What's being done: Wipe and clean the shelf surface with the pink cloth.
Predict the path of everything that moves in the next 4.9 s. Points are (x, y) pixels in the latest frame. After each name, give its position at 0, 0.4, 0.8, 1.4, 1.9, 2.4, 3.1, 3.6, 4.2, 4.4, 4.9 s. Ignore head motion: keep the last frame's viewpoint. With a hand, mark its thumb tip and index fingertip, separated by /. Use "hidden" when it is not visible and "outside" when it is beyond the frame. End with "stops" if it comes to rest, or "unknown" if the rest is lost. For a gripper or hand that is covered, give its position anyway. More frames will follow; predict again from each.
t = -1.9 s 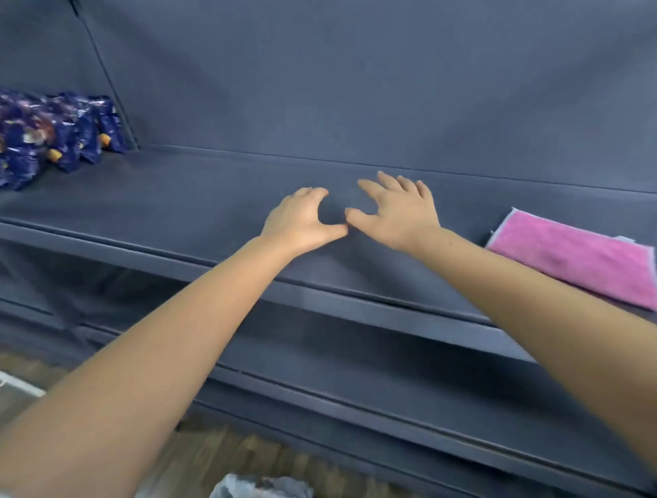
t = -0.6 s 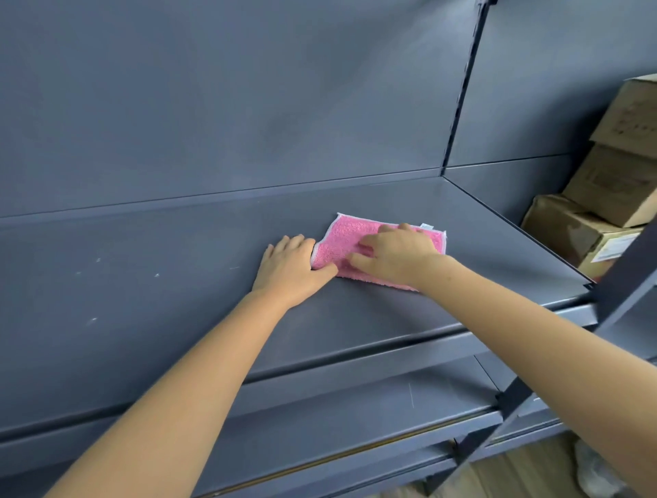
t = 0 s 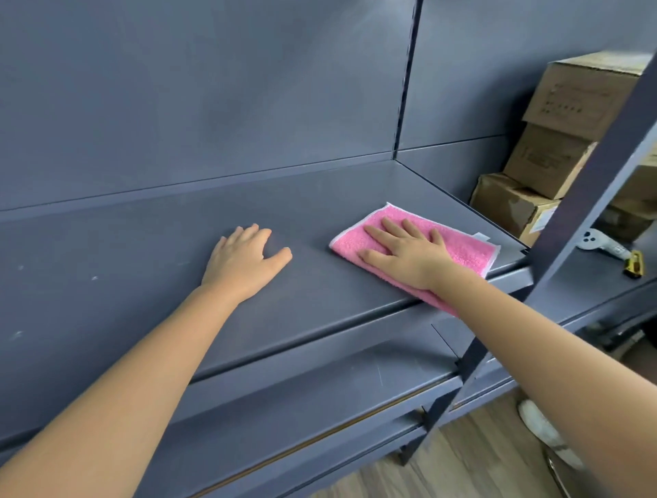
pink cleaning cloth: (416, 253) (455, 232) (393, 220) (445, 237) (401, 179) (331, 198) (365, 228) (311, 285) (338, 194) (312, 188) (252, 201)
left hand: (284, 246)/(269, 230) (292, 253)/(271, 226) (289, 247)/(268, 226) (319, 220)/(291, 206) (317, 212)/(291, 199) (309, 201)/(280, 182) (180, 240)/(149, 231) (178, 242)/(148, 239) (176, 240)/(144, 228) stops
right hand: (360, 250)/(363, 223) (402, 225)/(409, 205) (340, 222)/(345, 201) (388, 241)/(385, 214) (359, 178)/(370, 166) (279, 217)/(280, 191) (314, 229)/(322, 207) (258, 294)/(259, 252) (296, 196)/(306, 181) (270, 191)/(284, 175) (201, 211)/(213, 191)

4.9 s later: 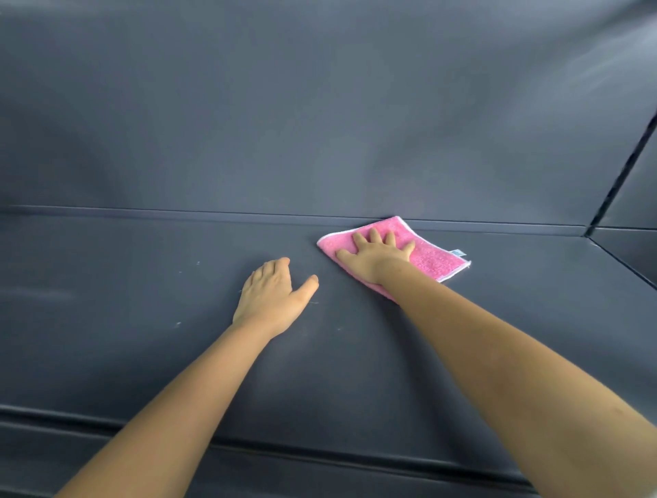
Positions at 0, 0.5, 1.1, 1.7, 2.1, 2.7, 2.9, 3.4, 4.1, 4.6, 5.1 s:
pink cleaning cloth: (394, 256) (378, 266) (412, 296) (286, 257) (316, 318) (280, 315) (287, 361) (437, 369) (203, 365) (301, 264) (226, 259)
left hand: (312, 276)/(286, 256) (308, 271)/(287, 255) (283, 254)/(277, 262) (188, 258)/(180, 243) (186, 267)/(182, 256) (184, 268)/(177, 252) (183, 268)/(177, 252) (190, 269)/(178, 250) (174, 248)/(170, 237) (177, 248)/(175, 235) (169, 235)/(169, 225)
right hand: (340, 250)/(355, 230) (322, 264)/(333, 242) (350, 288)/(359, 258) (233, 247)/(261, 230) (262, 297)/(291, 268) (216, 301)/(253, 270) (217, 343)/(254, 299) (358, 328)/(391, 297) (122, 362)/(196, 303) (253, 249)/(282, 232) (173, 249)/(205, 230)

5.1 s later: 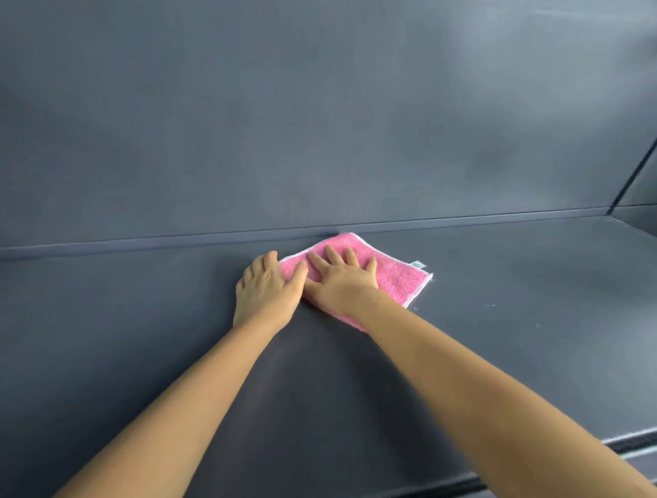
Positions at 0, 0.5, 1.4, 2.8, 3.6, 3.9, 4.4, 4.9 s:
pink cleaning cloth: (355, 277) (388, 327) (444, 397) (274, 268) (239, 292) (216, 292) (228, 337) (182, 419)
left hand: (298, 260)/(272, 248) (278, 260)/(261, 249) (249, 282)/(231, 266) (134, 279)/(123, 270) (135, 278)/(128, 267) (130, 269)/(129, 267) (135, 272)/(129, 267) (131, 275)/(126, 269)
right hand: (298, 275)/(309, 249) (330, 335)/(328, 292) (382, 418)/(358, 335) (216, 261)/(246, 239) (178, 297)/(198, 263) (145, 297)/(173, 263) (160, 354)/(177, 302) (74, 468)/(114, 371)

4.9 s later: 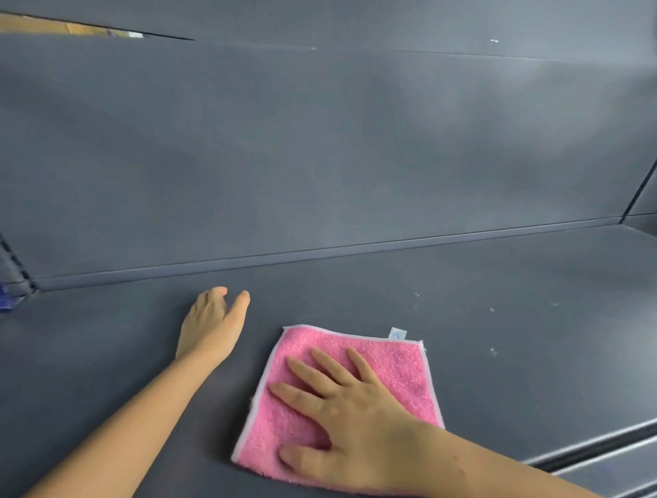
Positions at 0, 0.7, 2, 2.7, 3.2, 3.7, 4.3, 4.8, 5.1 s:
pink cleaning cloth: (341, 409) (243, 387) (175, 398) (176, 356) (195, 348) (162, 339) (141, 316) (105, 362) (77, 342)
left hand: (239, 291)/(223, 287) (276, 364)/(241, 325) (221, 379)/(189, 329) (217, 344)/(192, 304) (233, 338)/(214, 297) (205, 325)/(180, 294) (184, 304)/(154, 281) (160, 342)/(133, 305) (128, 324)/(103, 296)
right hand: (275, 451)/(262, 373) (272, 298)/(262, 271) (261, 302)/(265, 284) (261, 303)/(265, 284) (261, 302)/(265, 282) (262, 302)/(266, 283) (262, 301)/(265, 282) (166, 312)/(177, 296) (158, 310)/(173, 300)

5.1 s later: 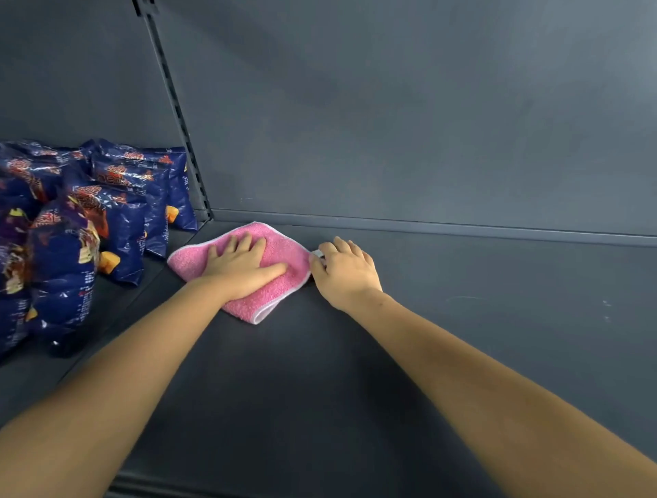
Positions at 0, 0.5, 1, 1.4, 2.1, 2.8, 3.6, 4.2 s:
pink cleaning cloth: (244, 269) (231, 274) (197, 325) (142, 391) (142, 447) (170, 444) (167, 450) (174, 436)
left hand: (285, 263)/(263, 233) (270, 266)/(242, 237) (242, 306)/(202, 274) (187, 360)/(136, 323) (182, 420)/(122, 371) outside/(123, 432) (108, 452)/(143, 401) (113, 465)/(125, 406)
right hand: (313, 256)/(320, 250) (316, 257)/(327, 252) (312, 259)/(323, 257) (307, 260)/(319, 255) (143, 484)/(126, 401) outside/(113, 394) (162, 455)/(178, 424) (160, 496)/(173, 424)

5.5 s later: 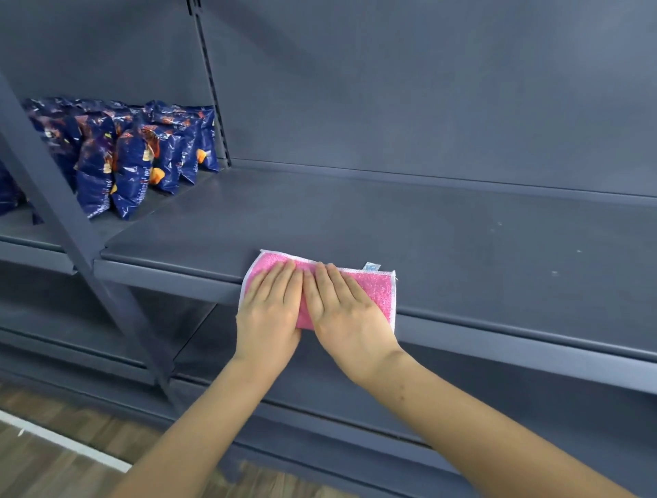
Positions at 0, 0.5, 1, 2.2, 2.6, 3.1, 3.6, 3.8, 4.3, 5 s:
pink cleaning cloth: (318, 296) (429, 317) (491, 329) (519, 331) (627, 349) (656, 352) outside outside outside outside
left hand: (283, 294)/(293, 276) (395, 324)/(397, 293) (460, 320)/(465, 296) (490, 330)/(481, 305) (590, 353)/(571, 324) (633, 381)/(632, 351) outside outside outside outside
right hand: (327, 334)/(319, 288) (427, 367)/(427, 295) (480, 361)/(490, 303) (532, 351)/(519, 309) outside/(618, 324) outside/(656, 356) outside outside outside outside

